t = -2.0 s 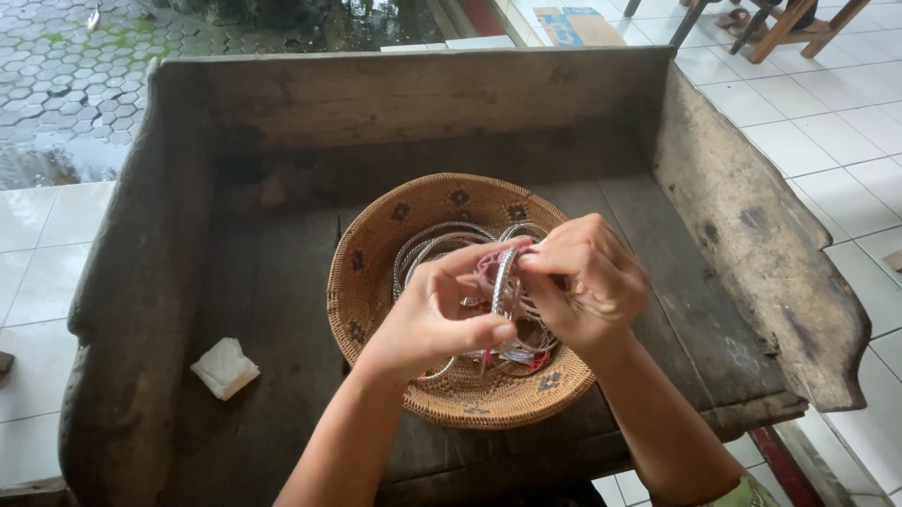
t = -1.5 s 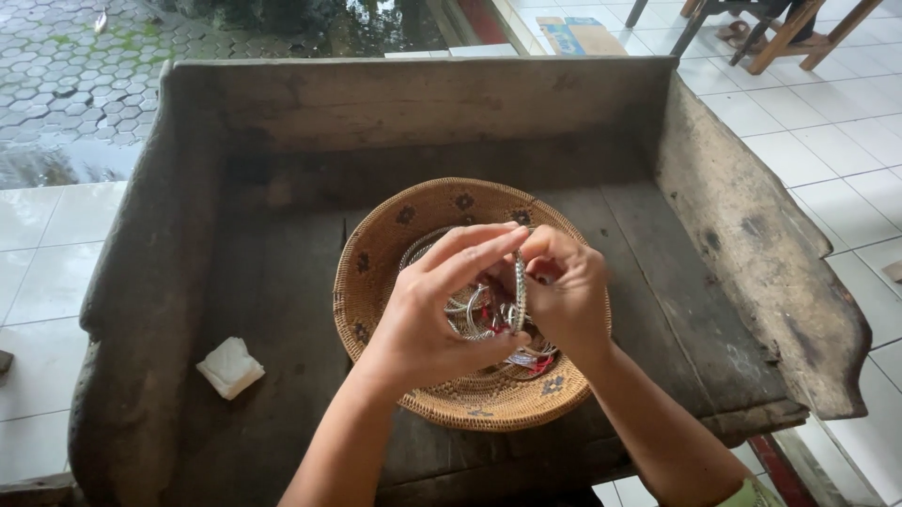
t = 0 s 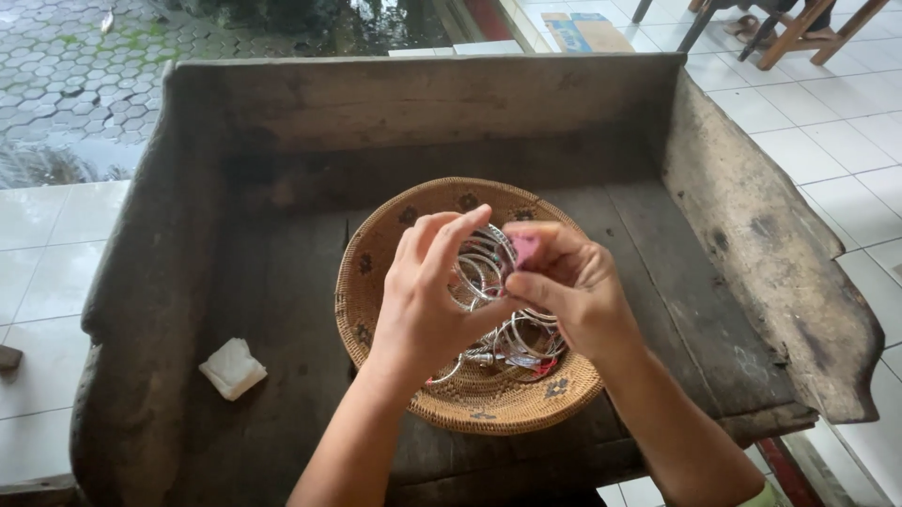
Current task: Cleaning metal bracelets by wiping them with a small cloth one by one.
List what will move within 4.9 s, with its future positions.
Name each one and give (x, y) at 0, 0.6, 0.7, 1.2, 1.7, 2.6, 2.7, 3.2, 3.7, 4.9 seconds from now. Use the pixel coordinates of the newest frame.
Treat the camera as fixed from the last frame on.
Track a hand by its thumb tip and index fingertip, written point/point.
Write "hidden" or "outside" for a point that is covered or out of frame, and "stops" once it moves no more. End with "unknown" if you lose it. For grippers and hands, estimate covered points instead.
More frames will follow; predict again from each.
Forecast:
textured silver bracelet: (482, 263) (507, 251) (504, 257) (509, 255) (514, 249) (502, 249) (500, 249) (486, 241) (477, 239) (515, 255)
small pink cloth: (523, 252) (543, 214) (521, 233) (518, 220) (524, 215) (508, 213) (504, 218) (503, 221) (494, 220) (502, 251)
left hand: (515, 291)/(485, 214) (488, 261)/(508, 274) (497, 266)/(508, 284) (517, 278)/(517, 290) (515, 275)/(521, 279) (518, 274)/(521, 279) (512, 271)/(516, 278) (514, 270)/(513, 266) (500, 262)/(504, 257) (515, 272)/(537, 277)
right hand: (510, 285)/(512, 236) (547, 222)/(544, 217) (525, 243)/(512, 237) (537, 234)/(510, 219) (547, 243)/(525, 212) (539, 242)/(507, 205) (534, 256)/(508, 216) (536, 265)/(509, 217) (531, 271)/(507, 214) (520, 273)/(500, 263)

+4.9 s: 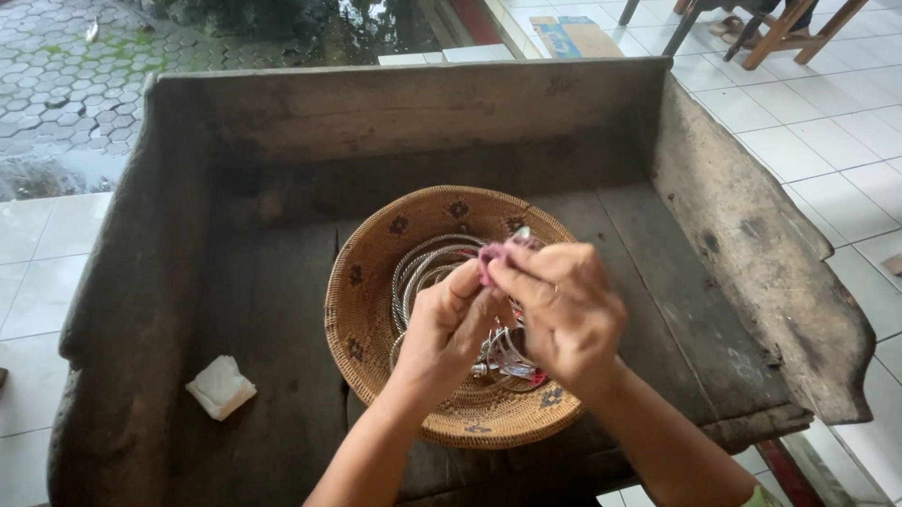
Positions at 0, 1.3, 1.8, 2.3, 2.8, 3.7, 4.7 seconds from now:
textured silver bracelet: (505, 265) (503, 274) (514, 266) (518, 272) (515, 267) (528, 263) (505, 268)
small pink cloth: (492, 262) (495, 264) (515, 234) (519, 249) (514, 247) (506, 245) (504, 257)
left hand: (505, 283)/(527, 287) (504, 294)/(512, 316) (518, 306)/(508, 326) (517, 308)/(498, 333) (510, 299)/(521, 312) (517, 308)/(517, 326) (495, 283)/(494, 302)
right hand: (510, 283)/(490, 274) (524, 272)/(487, 249) (548, 242)/(518, 205) (549, 248)/(512, 226) (538, 246)/(509, 224) (523, 252)/(490, 240) (534, 280)/(513, 233)

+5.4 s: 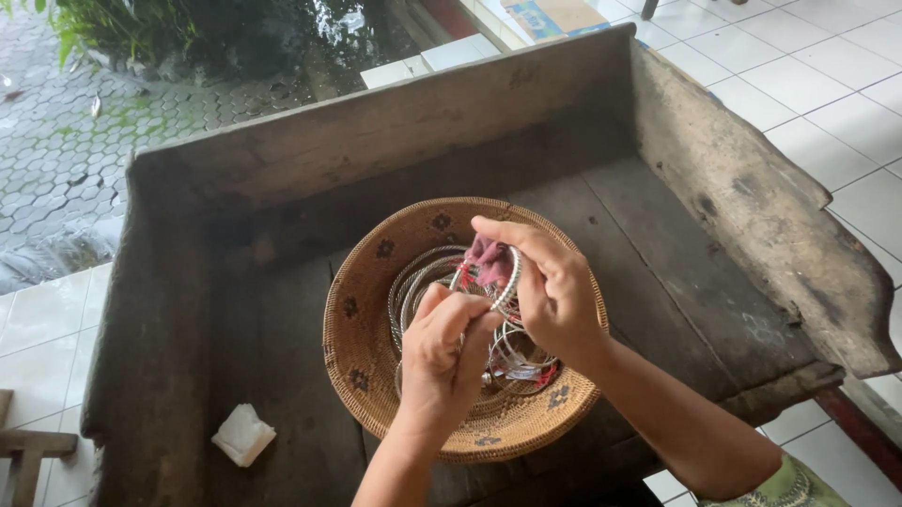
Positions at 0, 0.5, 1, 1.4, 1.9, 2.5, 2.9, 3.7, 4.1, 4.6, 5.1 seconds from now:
textured silver bracelet: (488, 279) (485, 277) (472, 268) (472, 274) (462, 269) (460, 262) (471, 268) (469, 268) (474, 286) (487, 286) (470, 290)
small pink cloth: (488, 259) (489, 256) (480, 251) (478, 261) (479, 260) (482, 267) (482, 259) (465, 265) (474, 283) (460, 274) (451, 272)
left hand: (497, 314)/(493, 321) (494, 312)/(490, 317) (484, 308)/(481, 319) (481, 310)/(480, 325) (442, 307)/(457, 331) (445, 304)/(478, 306) (467, 309)/(492, 311) (480, 314)/(476, 338) (491, 315)/(473, 345) (486, 332)/(487, 353) (470, 313)/(476, 343)
right hand: (522, 255)/(481, 223) (523, 257)/(478, 225) (513, 294)/(475, 272) (517, 290)/(480, 263) (497, 256)/(471, 225) (491, 255)/(472, 248) (489, 307)/(453, 285) (511, 311)/(479, 317) (492, 294)/(465, 257) (478, 276)/(450, 262) (475, 312)/(451, 271)

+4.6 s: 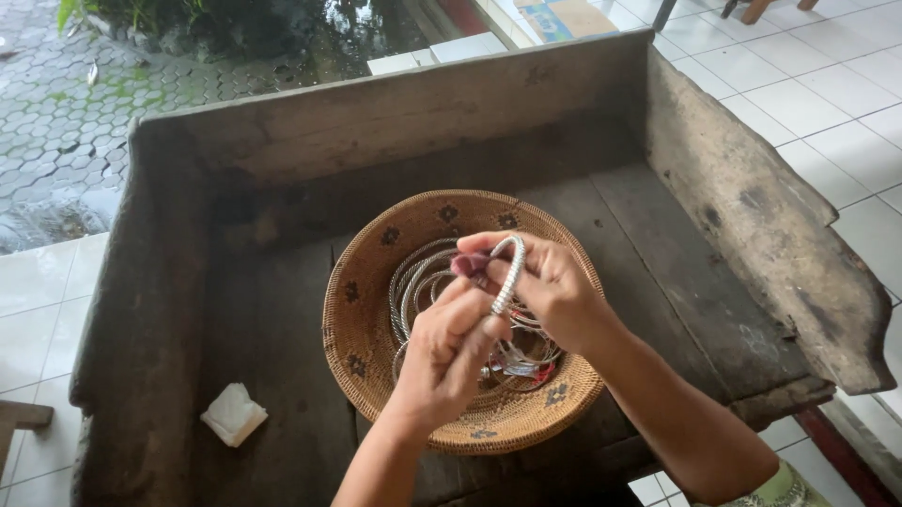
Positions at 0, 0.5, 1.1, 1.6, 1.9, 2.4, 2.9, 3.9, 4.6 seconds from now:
textured silver bracelet: (502, 277) (483, 281) (511, 282) (500, 279) (511, 263) (488, 278) (463, 263) (469, 262) (485, 258)
small pink cloth: (471, 265) (466, 261) (464, 255) (488, 247) (482, 241) (483, 245) (478, 255) (488, 247) (477, 237)
left hand: (499, 322)/(495, 345) (483, 304)/(485, 335) (515, 327)/(519, 337) (494, 313)/(517, 331) (510, 322)/(514, 299) (484, 305)/(482, 344) (435, 278)/(429, 230) (446, 282)/(449, 256) (471, 295)/(491, 318)
right hand: (488, 268)/(461, 252) (488, 303)/(465, 260) (472, 270)/(452, 270) (516, 256)/(500, 232) (495, 249)/(481, 229) (507, 256)/(499, 226) (490, 257)/(477, 239) (496, 253)/(511, 249) (489, 240)/(507, 236)

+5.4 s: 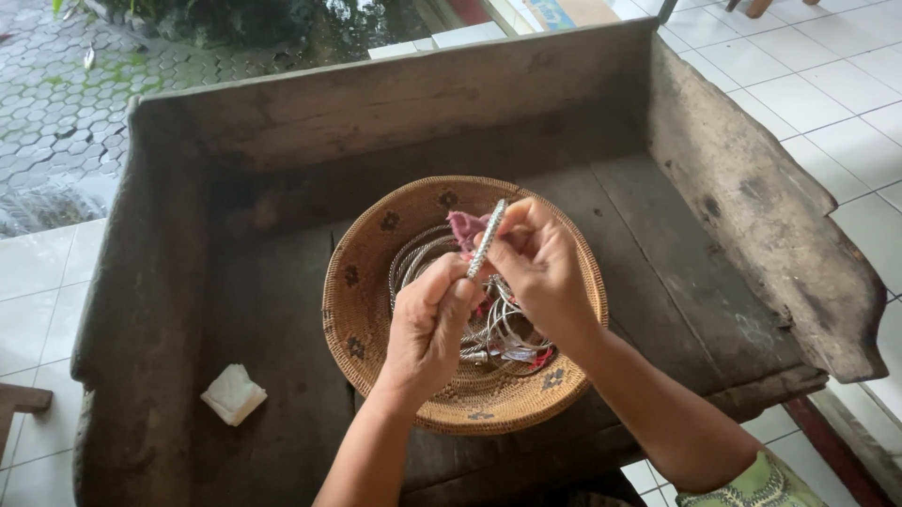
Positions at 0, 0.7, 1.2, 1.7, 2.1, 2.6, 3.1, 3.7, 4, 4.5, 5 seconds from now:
textured silver bracelet: (486, 241) (445, 238) (444, 241) (461, 229) (427, 247) (441, 254) (428, 256) (442, 255) (442, 259) (436, 254) (432, 251)
small pink cloth: (469, 230) (500, 214) (525, 201) (466, 238) (454, 254) (465, 247) (457, 254) (457, 247) (461, 253) (456, 243) (461, 249)
left hand: (469, 281)/(487, 302) (398, 244)/(434, 254) (392, 238)/(422, 253) (472, 262)/(490, 257) (473, 275)/(450, 216) (492, 294)/(483, 247) (482, 291)/(466, 224) (478, 289)/(483, 242) (480, 291)/(492, 270) (472, 284)/(484, 245) (475, 280)/(470, 233)
right hand: (489, 243)/(497, 241) (506, 227)/(524, 212) (547, 197)/(544, 182) (480, 254)/(476, 242) (477, 273)/(466, 264) (479, 257)/(476, 251) (465, 273)/(458, 273) (472, 259)/(462, 260) (473, 258)/(462, 257) (471, 260)/(459, 257) (466, 267)/(466, 260)

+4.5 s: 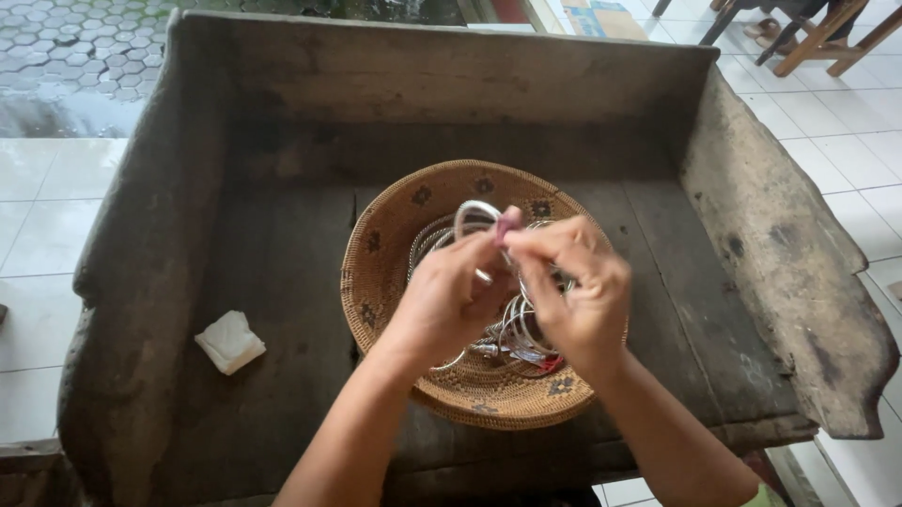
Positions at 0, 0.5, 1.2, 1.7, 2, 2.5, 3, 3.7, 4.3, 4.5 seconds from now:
textured silver bracelet: (481, 237) (479, 233) (454, 251) (456, 254) (458, 254) (475, 259) (456, 254) (466, 257) (462, 258) (454, 254)
small pink cloth: (506, 230) (510, 237) (463, 279) (462, 262) (459, 279) (487, 268) (462, 274) (468, 263) (459, 275) (459, 272)
left hand: (511, 275)/(534, 238) (517, 271)/(523, 222) (429, 209)/(453, 213) (463, 220)/(466, 227) (462, 224)/(464, 231) (495, 236)/(494, 237) (450, 219)/(451, 222) (468, 229)/(470, 235) (453, 222)/(451, 237) (446, 220)/(441, 232)
right hand: (517, 250)/(507, 244) (510, 256)/(514, 248) (466, 299)/(462, 283) (490, 268)/(469, 263) (482, 287)/(468, 285) (492, 269)/(487, 260) (477, 290)/(469, 289) (490, 265)/(476, 265) (479, 287)/(473, 279) (476, 292)/(470, 283)

